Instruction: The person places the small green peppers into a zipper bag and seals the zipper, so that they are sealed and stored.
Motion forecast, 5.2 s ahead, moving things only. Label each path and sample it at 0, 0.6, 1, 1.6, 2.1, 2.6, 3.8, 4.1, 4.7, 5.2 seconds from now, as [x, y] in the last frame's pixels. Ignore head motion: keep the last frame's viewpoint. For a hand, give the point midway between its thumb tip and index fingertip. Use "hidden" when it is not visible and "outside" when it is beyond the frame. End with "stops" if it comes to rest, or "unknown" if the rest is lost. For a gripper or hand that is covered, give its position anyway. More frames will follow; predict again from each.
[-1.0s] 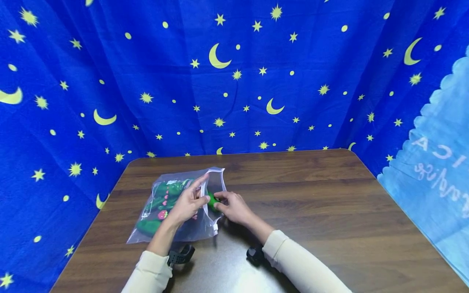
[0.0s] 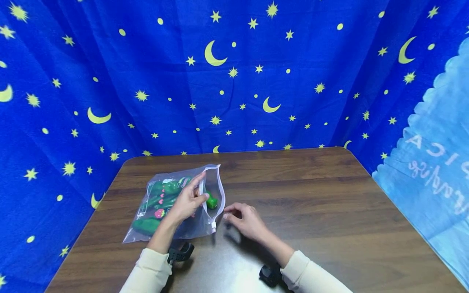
left hand: [205, 184] [206, 184] [206, 185] [207, 184] [194, 205] [201, 243] [206, 236] stops
right hand: [223, 214] [212, 228] [210, 231] [209, 233] [210, 232] [213, 231] [209, 231] [209, 230] [210, 219] [210, 203]

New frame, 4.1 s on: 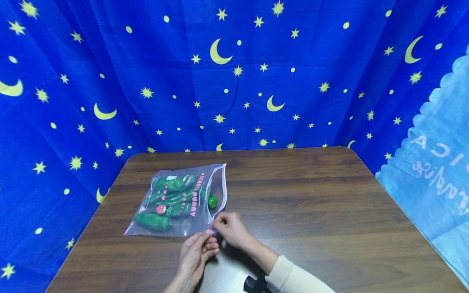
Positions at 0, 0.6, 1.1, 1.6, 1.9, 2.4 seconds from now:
left hand: [208, 233] [210, 237] [210, 235] [210, 238] [212, 241] [214, 244]
right hand: [212, 227] [213, 216] [213, 200] [215, 189] [217, 181] [220, 173]

